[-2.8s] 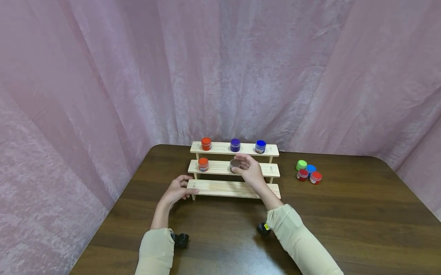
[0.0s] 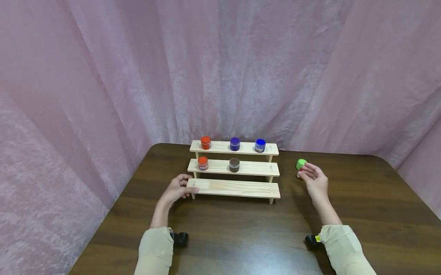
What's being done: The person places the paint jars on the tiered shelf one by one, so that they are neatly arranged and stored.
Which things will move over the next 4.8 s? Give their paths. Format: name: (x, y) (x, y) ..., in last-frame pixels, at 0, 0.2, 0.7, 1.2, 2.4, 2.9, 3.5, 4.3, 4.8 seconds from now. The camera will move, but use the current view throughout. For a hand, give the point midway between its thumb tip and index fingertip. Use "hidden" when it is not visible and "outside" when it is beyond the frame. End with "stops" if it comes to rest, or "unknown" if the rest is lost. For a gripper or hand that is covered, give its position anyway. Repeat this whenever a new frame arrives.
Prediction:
bright red paint jar: (316, 177) (316, 177) (316, 177) (316, 177) (317, 177) (319, 174) (311, 166) (293, 161) (276, 161)
right hand: (299, 167) (305, 167) (314, 169) (315, 171) (314, 174) (316, 171) (307, 162) (288, 157) (272, 158)

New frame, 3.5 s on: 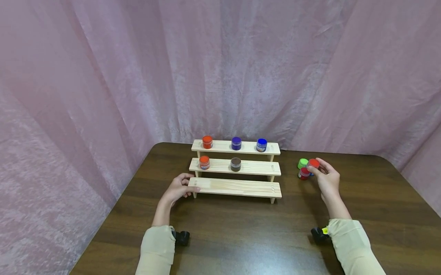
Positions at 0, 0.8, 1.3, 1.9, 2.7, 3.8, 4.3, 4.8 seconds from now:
bright red paint jar: (313, 166) (294, 160) (277, 160) (264, 165) stops
right hand: (309, 161) (289, 157) (273, 157) (260, 161) (258, 163) (275, 160) (293, 161) (306, 167)

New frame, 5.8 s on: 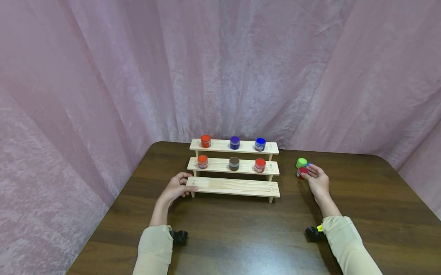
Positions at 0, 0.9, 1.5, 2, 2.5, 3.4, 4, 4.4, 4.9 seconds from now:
dark red paint jar: (302, 173) (301, 174) (302, 172) (300, 168) (292, 161) (261, 163) (228, 172) (211, 179) (207, 181)
right hand: (302, 167) (299, 171) (299, 169) (298, 166) (290, 160) (258, 161) (226, 170) (209, 177) (205, 179)

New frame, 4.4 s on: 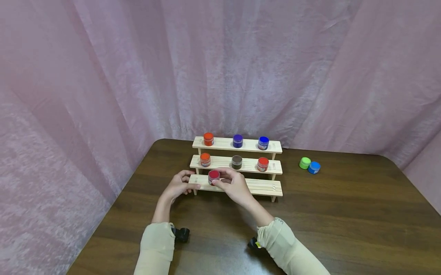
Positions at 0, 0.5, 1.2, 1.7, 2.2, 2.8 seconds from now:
dark red paint jar: (214, 177) (210, 179) (206, 180) stops
right hand: (212, 175) (207, 177) (204, 178) (203, 178) (208, 177) (229, 168)

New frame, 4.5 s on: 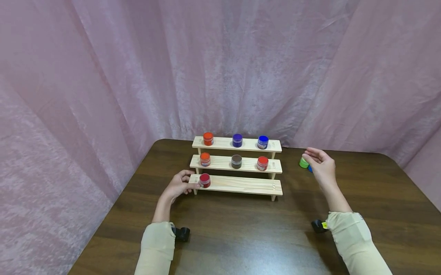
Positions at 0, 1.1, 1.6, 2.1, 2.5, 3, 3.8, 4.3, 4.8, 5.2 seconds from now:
light blue paint jar: (311, 168) (311, 168) (311, 168) (315, 166) (315, 166) (319, 165) (318, 160) (313, 158) (307, 156) (302, 157)
right hand: (302, 150) (316, 158) (313, 159) (312, 163) (312, 163) (316, 161) (312, 156) (309, 153) (302, 152) (297, 153)

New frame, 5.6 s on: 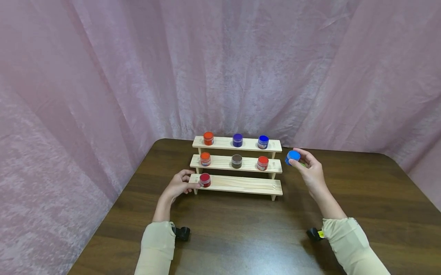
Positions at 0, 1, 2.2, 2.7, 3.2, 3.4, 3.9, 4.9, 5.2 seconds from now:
light blue paint jar: (293, 157) (254, 173) (237, 181) stops
right hand: (288, 154) (250, 170) (233, 179) (232, 180) (234, 179) (235, 178) (240, 176) (263, 161) (271, 159)

